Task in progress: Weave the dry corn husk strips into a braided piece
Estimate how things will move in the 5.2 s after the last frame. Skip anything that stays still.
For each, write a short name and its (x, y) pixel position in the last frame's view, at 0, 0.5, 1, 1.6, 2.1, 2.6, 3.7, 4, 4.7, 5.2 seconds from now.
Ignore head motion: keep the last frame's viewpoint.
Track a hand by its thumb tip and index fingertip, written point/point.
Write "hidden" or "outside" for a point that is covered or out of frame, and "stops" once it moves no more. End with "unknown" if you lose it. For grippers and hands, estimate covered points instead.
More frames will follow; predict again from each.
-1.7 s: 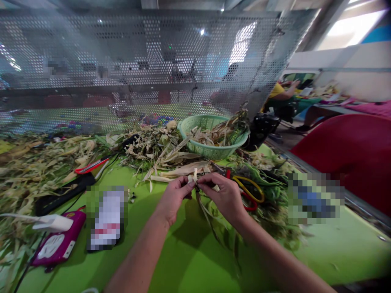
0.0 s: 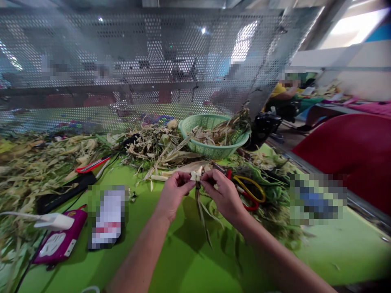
small woven corn husk piece with trailing strips: (198, 190) (196, 190) (196, 190) (199, 190) (199, 189) (200, 189) (193, 189) stops
left hand: (198, 181)/(191, 178) (192, 175)/(192, 179) (191, 181)/(186, 179) (198, 184)/(193, 176) (195, 182)/(193, 177) (196, 182)/(196, 175) (194, 178)/(191, 173) (194, 179)/(191, 173) (201, 186)/(195, 179) (200, 184)/(196, 178)
right hand: (203, 181)/(205, 183) (202, 182)/(203, 184) (200, 184)/(201, 185) (202, 181)/(203, 182) (202, 181)/(203, 181) (202, 180)/(204, 182) (203, 180)/(205, 183) (202, 181)/(203, 183) (200, 182)/(201, 182) (204, 176)/(203, 173)

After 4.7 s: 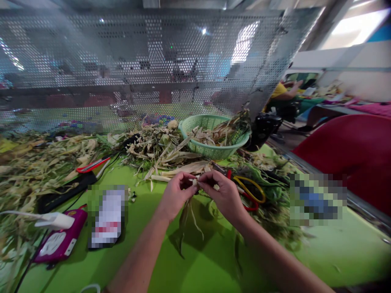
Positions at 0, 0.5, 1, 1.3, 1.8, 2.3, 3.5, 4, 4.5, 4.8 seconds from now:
left hand: (200, 186)/(195, 180) (200, 184)/(196, 178) (200, 187)/(198, 178) (203, 194)/(200, 173) (206, 199)/(202, 175) (201, 188)/(197, 184) (195, 182)/(191, 176) (196, 180)/(192, 179) (194, 179)/(191, 176) (190, 177)/(188, 175)
right hand: (200, 183)/(201, 182) (204, 176)/(202, 174) (202, 179)/(204, 176) (199, 186)/(201, 188) (200, 182)/(204, 186) (205, 177)/(206, 176) (198, 187)/(200, 184) (198, 187)/(198, 188) (198, 186)/(197, 187) (196, 189)/(195, 191)

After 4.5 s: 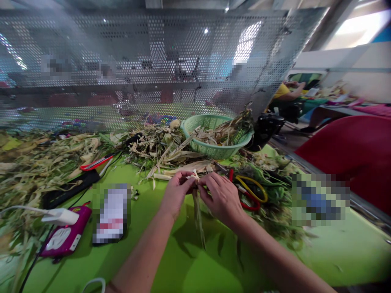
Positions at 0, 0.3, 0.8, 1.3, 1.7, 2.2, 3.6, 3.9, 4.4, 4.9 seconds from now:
left hand: (197, 177)/(194, 175) (193, 176)/(191, 174) (195, 177)/(193, 174) (196, 178)/(197, 177) (199, 180)/(196, 181) (200, 180)/(196, 179) (209, 198)/(207, 195) (210, 191)/(206, 191) (204, 184)/(201, 186) (200, 179)/(199, 177)
right hand: (201, 184)/(200, 186) (199, 188)/(198, 190) (202, 182)/(202, 184) (202, 183)/(203, 187) (204, 184)/(206, 189) (205, 180)/(204, 181) (203, 180)/(207, 186) (208, 175)/(207, 178) (206, 177)/(210, 180) (203, 182)/(208, 183)

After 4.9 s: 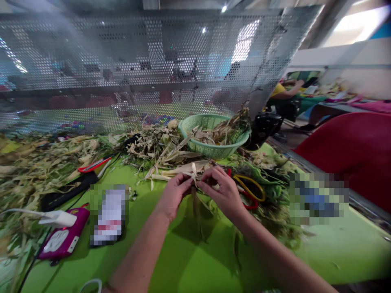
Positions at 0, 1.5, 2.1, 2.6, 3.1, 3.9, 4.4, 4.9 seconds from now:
small woven corn husk piece with trailing strips: (194, 186) (194, 186) (194, 186) (197, 184) (203, 187) (195, 185) stops
left hand: (196, 179)/(196, 177) (198, 182)/(195, 177) (198, 182)/(195, 179) (201, 187)/(198, 183) (206, 190)/(204, 187) (197, 178)/(194, 177) (196, 179)/(192, 175) (198, 181)/(198, 181)

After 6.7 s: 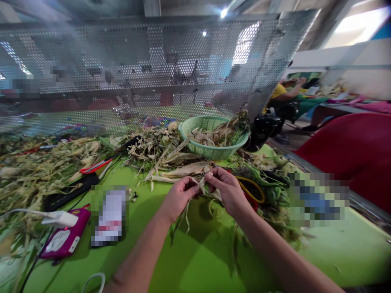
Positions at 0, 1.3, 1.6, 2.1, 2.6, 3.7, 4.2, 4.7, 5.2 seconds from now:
small woven corn husk piece with trailing strips: (199, 186) (199, 197) (194, 190) (189, 185) (188, 186) (182, 189) (190, 190) (193, 191) (192, 194)
left hand: (203, 186)/(202, 186) (205, 193)/(204, 192) (194, 181)/(190, 181) (188, 179)/(184, 180) (189, 177)/(185, 179) (189, 177)/(185, 180) (192, 179)/(191, 181) stops
right hand: (207, 173)/(209, 179) (201, 182)/(202, 180) (194, 186)/(197, 187) (190, 192)/(191, 190) (192, 184)/(195, 187) (196, 183)/(199, 188) (193, 184)/(196, 187) (196, 181)/(198, 185) (194, 186)/(199, 185)

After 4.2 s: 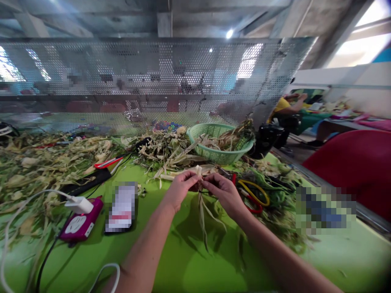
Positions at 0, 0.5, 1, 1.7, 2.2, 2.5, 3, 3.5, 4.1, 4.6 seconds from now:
small woven corn husk piece with trailing strips: (200, 187) (202, 188) (201, 191) (204, 189) (202, 190) (199, 189) (201, 188) (202, 187) (203, 186) (198, 178)
left hand: (202, 177)/(201, 179) (204, 178)/(201, 180) (203, 179)/(200, 182) (200, 179)/(200, 178) (206, 180)/(203, 181) (204, 181)/(202, 182) (206, 183)/(207, 183) (207, 183)/(204, 184) (207, 183)/(205, 186) (203, 175)/(201, 175)
right hand: (203, 182)/(205, 185) (206, 180)/(206, 184) (204, 183)/(208, 184) (205, 182)/(206, 185) (204, 183)/(206, 185) (204, 182)/(206, 181) (206, 181)/(210, 181) (208, 181)/(210, 180) (209, 174)/(213, 177) (202, 168)/(205, 168)

